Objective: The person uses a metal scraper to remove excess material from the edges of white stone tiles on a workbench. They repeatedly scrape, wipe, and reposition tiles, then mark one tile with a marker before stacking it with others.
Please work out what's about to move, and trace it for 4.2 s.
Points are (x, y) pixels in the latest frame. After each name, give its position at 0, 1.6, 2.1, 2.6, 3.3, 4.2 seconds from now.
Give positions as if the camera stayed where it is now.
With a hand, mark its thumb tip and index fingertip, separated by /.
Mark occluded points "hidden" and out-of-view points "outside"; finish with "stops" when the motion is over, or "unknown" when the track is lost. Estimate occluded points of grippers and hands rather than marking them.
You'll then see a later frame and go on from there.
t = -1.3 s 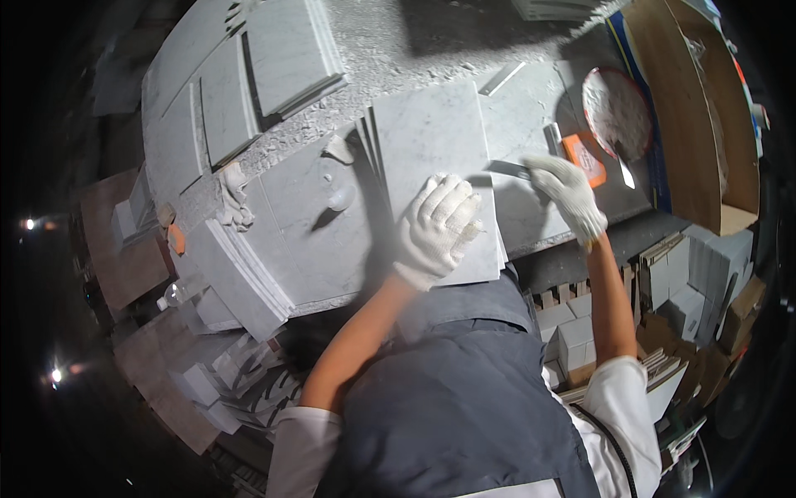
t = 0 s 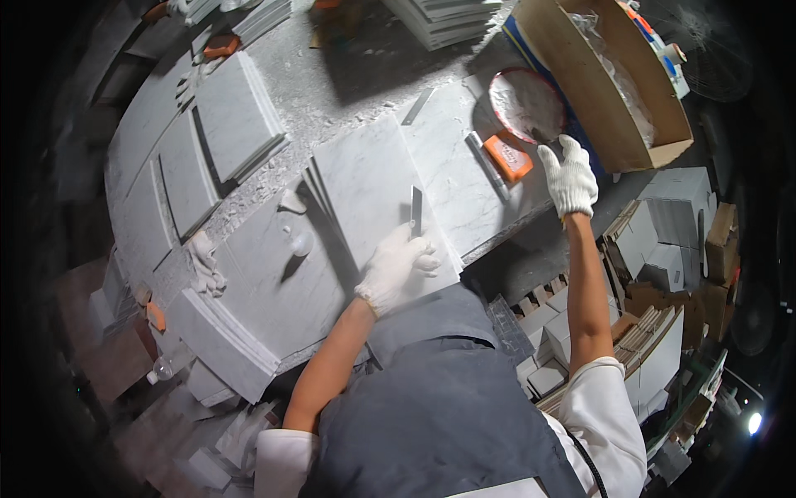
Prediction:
flat metal scraper blade: (417, 212) (427, 215) (438, 203) (434, 209) (417, 213) (409, 215)
flat metal scraper blade: (541, 139) (408, 218) (421, 214) (430, 190) (433, 191) (421, 198)
left hand: (425, 238)/(421, 228) (407, 238)/(414, 231) (426, 246)/(415, 240) (433, 244)/(413, 239) (411, 237)/(415, 240) (407, 236)/(408, 238)
right hand: (545, 150)/(564, 142) (424, 239)/(421, 217) (438, 230)/(437, 213) (446, 202)/(439, 212) (451, 208)/(449, 198) (440, 213)/(430, 200)

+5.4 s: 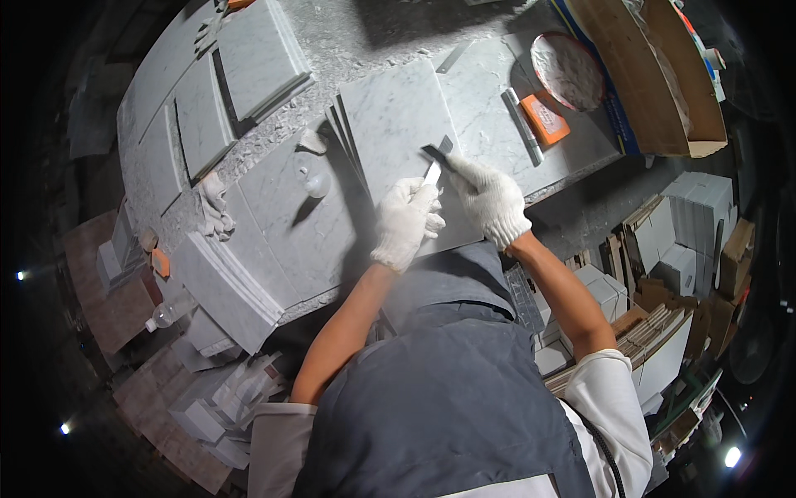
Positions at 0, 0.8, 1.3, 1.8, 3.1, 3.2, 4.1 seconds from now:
flat metal scraper blade: (439, 159) (439, 160) (450, 163) (451, 162) (430, 128) (428, 126) (545, 81)
flat metal scraper blade: (437, 156) (446, 155) (441, 179) (444, 179) (487, 147) (494, 143) (596, 104)
left hand: (431, 186)/(433, 189) (433, 188)/(434, 190) (422, 196)/(423, 192) (422, 195)/(424, 190) (426, 184)/(425, 169) (414, 159)/(406, 146) (530, 88)/(520, 87)
right hand: (452, 181)/(445, 165) (466, 183)/(456, 163) (475, 205)/(453, 184) (478, 193)/(450, 169) (499, 170)/(500, 148) (512, 168)/(490, 155) (610, 113)/(610, 108)

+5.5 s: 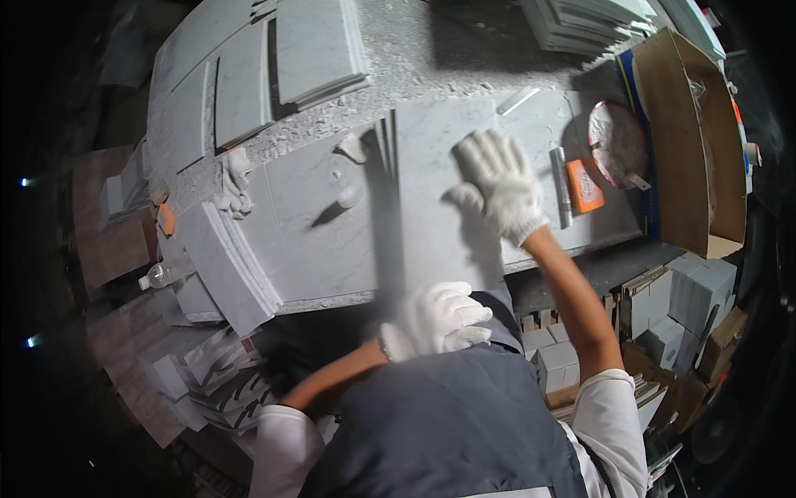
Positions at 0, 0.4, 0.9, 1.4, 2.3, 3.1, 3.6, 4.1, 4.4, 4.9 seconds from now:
white marble tile: (448, 193) (457, 192) (466, 193) (472, 193) (453, 196) (445, 186) stops
curled white sandpaper piece: (351, 148) (351, 148) (351, 148) (351, 148) (353, 149) (474, 214) (478, 149) (479, 131) (484, 172) (482, 134)
left hand: (489, 337)/(484, 314) (430, 332)/(425, 314) (414, 333)/(409, 322) (407, 316)/(402, 312) (343, 164)/(340, 142) (465, 227)/(470, 210) (454, 227)/(460, 198) (455, 224)/(460, 197) (455, 221)/(459, 195) (450, 221)/(458, 198)
right hand: (451, 193)/(466, 140) (484, 260)/(500, 227) (468, 285)/(483, 252) (473, 173)/(497, 134) (506, 257)/(513, 238) (481, 221)/(484, 200) (489, 149)/(494, 147) (494, 128)/(499, 130) (494, 173)/(500, 176) (496, 135)/(499, 141)

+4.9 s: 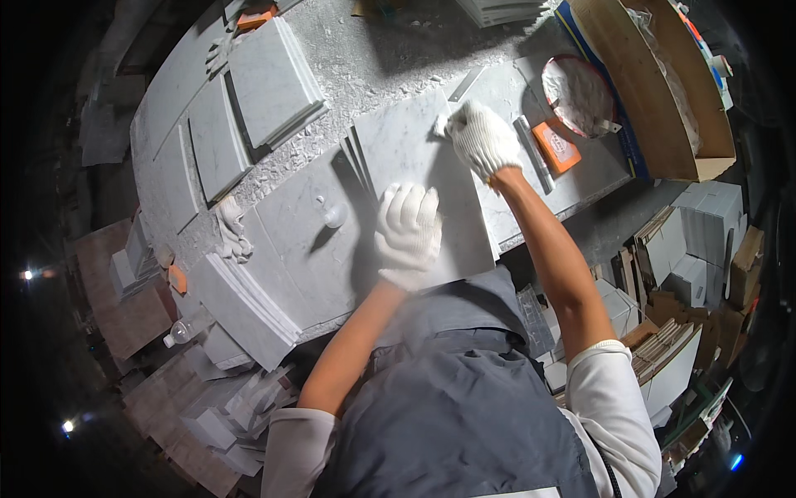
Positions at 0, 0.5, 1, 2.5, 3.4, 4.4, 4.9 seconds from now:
flat metal scraper blade: (607, 126) (607, 126) (607, 126) (435, 120) (431, 122) (589, 112) (596, 122)
curled white sandpaper piece: (444, 126) (447, 129) (502, 156) hidden hidden (499, 159) (499, 159)
left hand: (433, 215)/(433, 191) (435, 216)/(432, 190) (442, 211)/(443, 189) (447, 198)/(447, 175) (447, 196)/(439, 169) (450, 251)/(451, 239) (408, 256)/(395, 252)
right hand: (455, 122)/(461, 127) (455, 128)/(461, 134) (517, 171)/(515, 152) (459, 121)/(454, 109) (456, 121)/(448, 113) (598, 125)/(599, 115) (478, 223)/(485, 196)

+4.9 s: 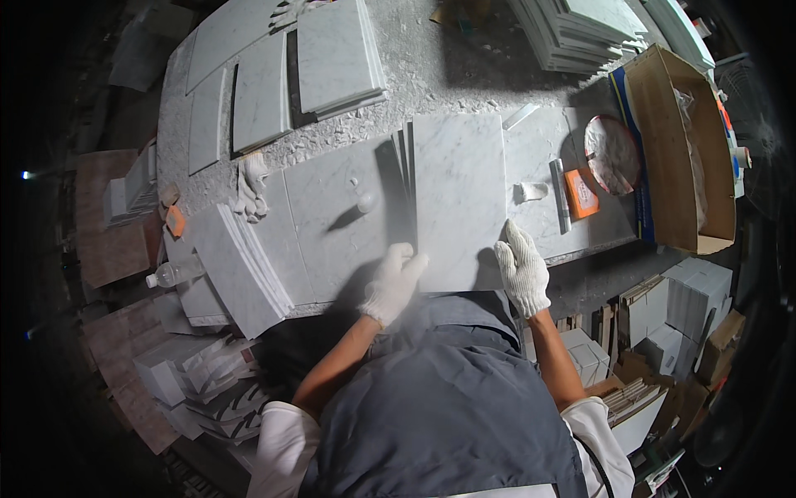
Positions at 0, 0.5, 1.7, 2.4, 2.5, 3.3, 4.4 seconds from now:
white marble tile: (461, 203) (459, 199) (263, 99) (259, 93) stops
left hand: (425, 258)/(410, 252) (438, 250)/(415, 253) (239, 126)/(244, 124) (192, 112)/(192, 108) (189, 128)/(192, 123) (422, 282)/(420, 265) (441, 292)/(443, 291)
right hand: (498, 244)/(509, 221) (489, 259)/(493, 244) (477, 227)/(488, 211) (468, 223)/(475, 214) (464, 223)/(471, 212) (442, 286)/(439, 254) (533, 268)/(531, 262)

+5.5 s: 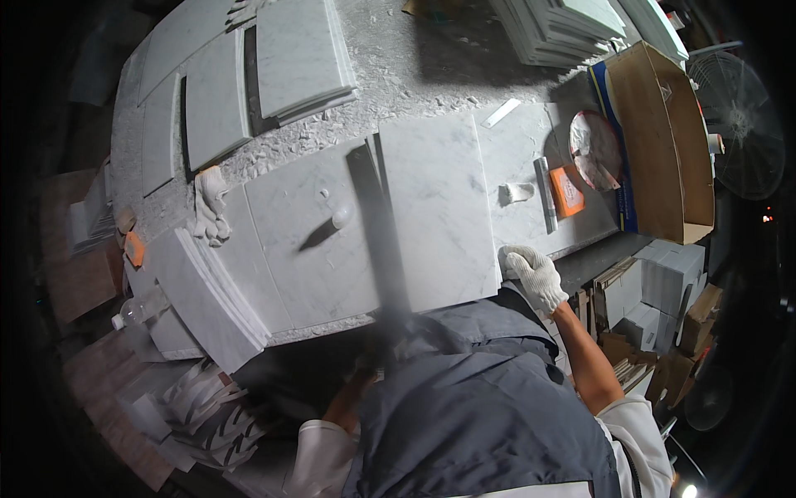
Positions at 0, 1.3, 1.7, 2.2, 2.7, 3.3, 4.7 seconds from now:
left hand: (380, 375)/(375, 370) (367, 331)/(355, 329) (354, 329)/(350, 330) (486, 308)/(483, 295) (478, 153)/(460, 116) (518, 277)/(522, 247) (463, 300)/(468, 287)
right hand: (511, 258)/(506, 253) (510, 261)/(509, 250) (508, 264)/(509, 244) (529, 277)/(525, 261) (529, 287)/(523, 273) (544, 273)/(540, 256) (613, 181)/(614, 173)

